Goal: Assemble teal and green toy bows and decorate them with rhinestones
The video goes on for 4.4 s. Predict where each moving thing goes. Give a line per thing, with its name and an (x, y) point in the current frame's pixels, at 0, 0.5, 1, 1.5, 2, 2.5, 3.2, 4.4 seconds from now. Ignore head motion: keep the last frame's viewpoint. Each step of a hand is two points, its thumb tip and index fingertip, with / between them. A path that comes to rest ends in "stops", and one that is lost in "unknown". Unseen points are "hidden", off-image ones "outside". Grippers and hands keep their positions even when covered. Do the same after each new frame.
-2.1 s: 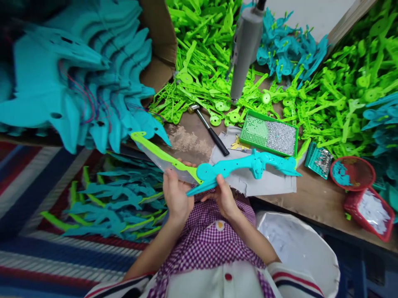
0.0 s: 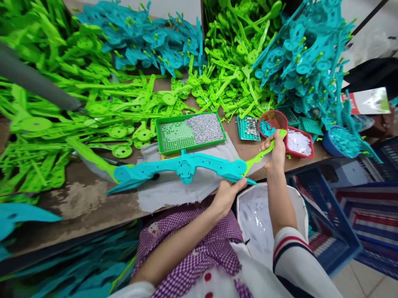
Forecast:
small white plastic tab: hidden hidden hidden hidden hidden (298, 137) (231, 157) (209, 156)
left hand: (246, 180)/(245, 176) (243, 169)/(240, 160) (167, 195)/(155, 178) (165, 182)/(168, 169) (163, 164)/(163, 157) (163, 166)/(163, 159) (165, 167)/(165, 159) (166, 168)/(167, 158)
right hand: (279, 128)/(272, 139) (291, 140)/(282, 147) (275, 158)/(269, 156) (267, 156)/(266, 150) (298, 135)/(297, 135) (300, 136)/(299, 137) (232, 155)/(233, 156) (210, 156)/(211, 160)

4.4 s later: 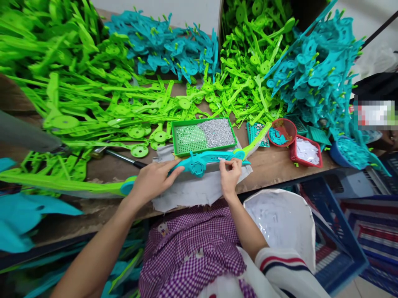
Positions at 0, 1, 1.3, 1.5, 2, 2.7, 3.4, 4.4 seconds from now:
teal and green toy bow: (197, 165) (197, 166) (201, 186) (198, 208) (183, 212) (183, 204) (180, 200) (209, 174)
small mallet with black handle: (121, 157) (121, 157) (121, 157) (121, 157) (113, 164) (245, 194) (252, 187) (187, 212)
left hand: (182, 169)/(182, 160) (183, 175)/(183, 163) (188, 198)/(192, 186) (190, 212)/(198, 200) (167, 235)/(174, 215) (162, 225)/(179, 207) (163, 220)/(180, 203) (95, 248)/(69, 252)
right hand: (224, 160)/(224, 165) (225, 161)/(224, 165) (225, 178)/(221, 176) (189, 196)/(189, 195) (130, 168)/(133, 163) (247, 201)/(244, 203) (250, 193)/(249, 200) (192, 217)/(194, 221)

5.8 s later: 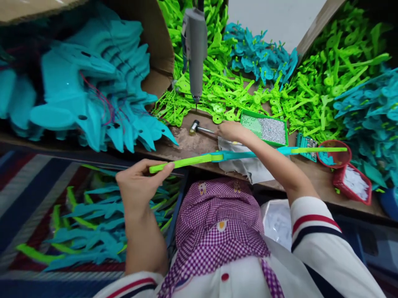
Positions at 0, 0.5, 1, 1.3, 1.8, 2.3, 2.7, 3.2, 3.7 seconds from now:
teal and green toy bow: (250, 154) (267, 148) (266, 148) (266, 148) (266, 149) (264, 153) (259, 159) stops
small mallet with black handle: (215, 134) (218, 137) (218, 137) (218, 137) (218, 137) (218, 137) (218, 137) (214, 131) (236, 178)
left hand: (172, 164)/(166, 162) (172, 152)/(165, 152) (173, 153)/(165, 156) (172, 159)/(164, 160) (171, 157)/(164, 159) (171, 161)/(166, 161) (183, 176)/(180, 177) (190, 170)/(188, 175) (191, 169)/(189, 174)
right hand: (216, 130)/(220, 131) (204, 161)/(203, 149) (201, 151)/(205, 155) (233, 131)/(223, 140) (212, 161)/(211, 150) (214, 158)/(211, 149) (213, 155)/(213, 153) (213, 132)/(216, 130) (226, 178)/(227, 183)

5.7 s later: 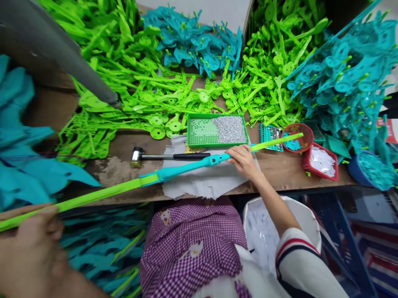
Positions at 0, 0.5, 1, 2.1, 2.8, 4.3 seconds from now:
teal and green toy bow: (211, 160) (224, 169) (214, 162) (220, 168) (220, 165) (233, 228)
right hand: (227, 160)/(223, 154) (242, 164)/(238, 155) (262, 172)/(257, 159) (265, 175)/(260, 162) (260, 175)/(256, 162) (281, 209)/(267, 189)

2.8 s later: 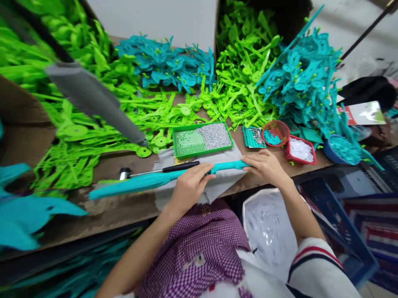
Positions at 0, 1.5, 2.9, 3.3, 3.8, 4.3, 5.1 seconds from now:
teal and green toy bow: (210, 169) (229, 221) outside outside hidden hidden hidden
teal bow body half with wires: hidden outside outside outside outside outside (99, 176)
left hand: (212, 179)/(215, 166) (232, 271)/(228, 252) unknown
right hand: (246, 170)/(241, 160) (267, 194)/(252, 178) outside (103, 272)/(99, 273) (66, 258)/(62, 260) (17, 278)/(17, 279) (132, 236)/(117, 216)

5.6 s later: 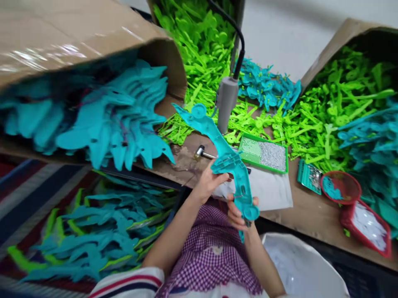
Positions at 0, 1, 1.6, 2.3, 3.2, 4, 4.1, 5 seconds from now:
teal bow body half with wires: (227, 157) (269, 155) (265, 152) (263, 153) (263, 153) (262, 152) (261, 154) (260, 156)
left hand: (223, 172)/(223, 163) (267, 195)/(263, 187) (266, 192)/(260, 185) (267, 190)/(262, 180) (269, 188)/(265, 166) (258, 179)/(261, 168) stops
right hand: (251, 195)/(226, 201) (311, 202)/(308, 198) (321, 187)/(317, 185) (315, 186)/(314, 187) (268, 177)/(266, 177) (271, 175)/(267, 170) (266, 174)/(262, 170) (318, 183)/(315, 181)

